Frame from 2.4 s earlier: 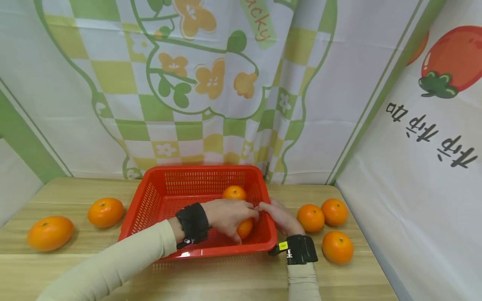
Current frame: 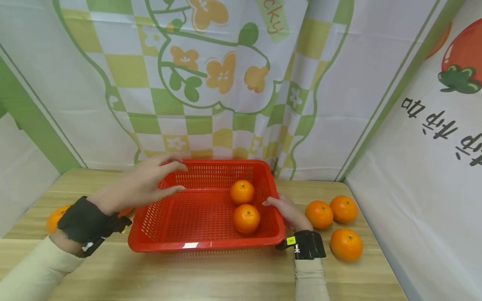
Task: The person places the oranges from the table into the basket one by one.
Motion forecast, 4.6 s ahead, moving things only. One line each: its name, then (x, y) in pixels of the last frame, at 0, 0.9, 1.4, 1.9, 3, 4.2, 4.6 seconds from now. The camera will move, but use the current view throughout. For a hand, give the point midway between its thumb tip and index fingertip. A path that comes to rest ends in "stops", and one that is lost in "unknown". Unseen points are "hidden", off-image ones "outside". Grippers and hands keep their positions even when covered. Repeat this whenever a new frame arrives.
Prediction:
left hand: (180, 181) (131, 175) (128, 188) (131, 198) stops

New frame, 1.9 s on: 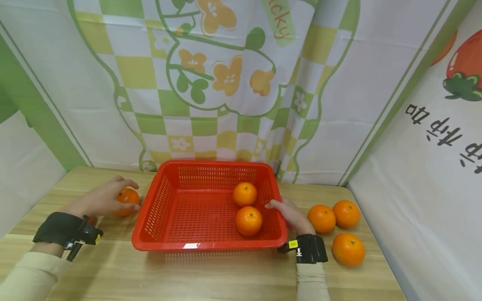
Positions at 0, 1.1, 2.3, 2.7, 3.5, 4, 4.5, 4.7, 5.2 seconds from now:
orange: (124, 201) (127, 200) (126, 201) (125, 200) (122, 200) (123, 193) (126, 188) (130, 186) (149, 188)
left hand: (136, 197) (138, 200) (136, 199) (135, 199) (133, 198) (136, 192) (139, 188) (143, 187) (160, 190)

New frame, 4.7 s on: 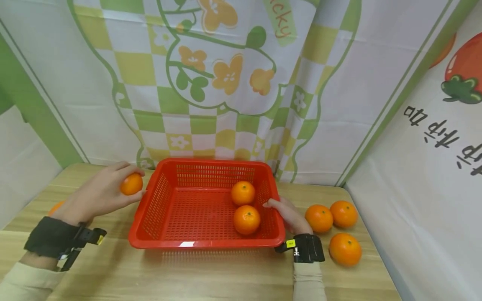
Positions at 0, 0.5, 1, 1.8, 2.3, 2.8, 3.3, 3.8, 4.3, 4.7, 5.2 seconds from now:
orange: (128, 184) (148, 185) (170, 184) (198, 182) (211, 182) (216, 185) (218, 190) (219, 191) stops
left hand: (140, 185) (158, 188) (179, 186) (204, 187) (216, 187) (219, 190) (221, 195) (224, 193) stops

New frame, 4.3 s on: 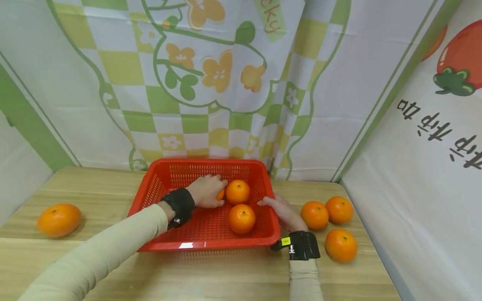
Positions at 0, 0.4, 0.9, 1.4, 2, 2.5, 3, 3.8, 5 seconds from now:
left hand: (220, 192) (221, 192) (222, 192) (222, 192) (220, 190) (219, 185) (222, 185) (210, 177) (177, 173)

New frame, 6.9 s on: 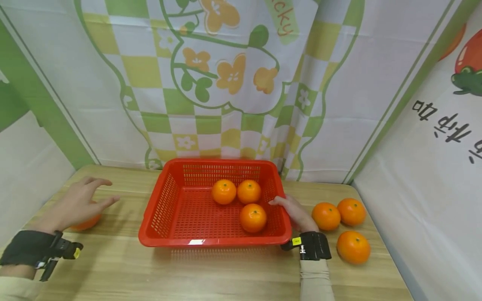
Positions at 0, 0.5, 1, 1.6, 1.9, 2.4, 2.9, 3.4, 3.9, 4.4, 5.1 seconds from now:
orange: (84, 216) (84, 216) (84, 216) (87, 211) (87, 212) (87, 212) (87, 212) (87, 212) (89, 211) (90, 204) (91, 194)
left hand: (113, 189) (103, 199) (104, 201) (104, 205) (103, 207) (101, 210) (101, 210) (102, 209) (103, 208) (102, 201) (104, 194)

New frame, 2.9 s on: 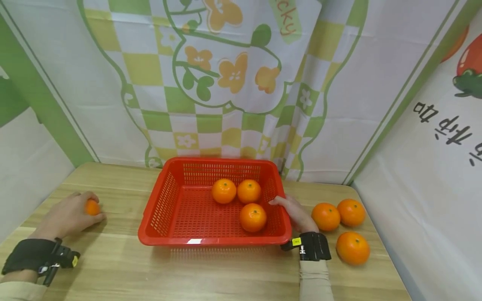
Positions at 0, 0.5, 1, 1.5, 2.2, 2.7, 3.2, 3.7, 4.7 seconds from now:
orange: (87, 210) (87, 210) (89, 208) (90, 201) (91, 192) (95, 188) (103, 184) (114, 182) (133, 181)
left hand: (101, 208) (102, 207) (102, 206) (102, 199) (104, 192) (107, 189) (116, 184) (125, 183) (145, 183)

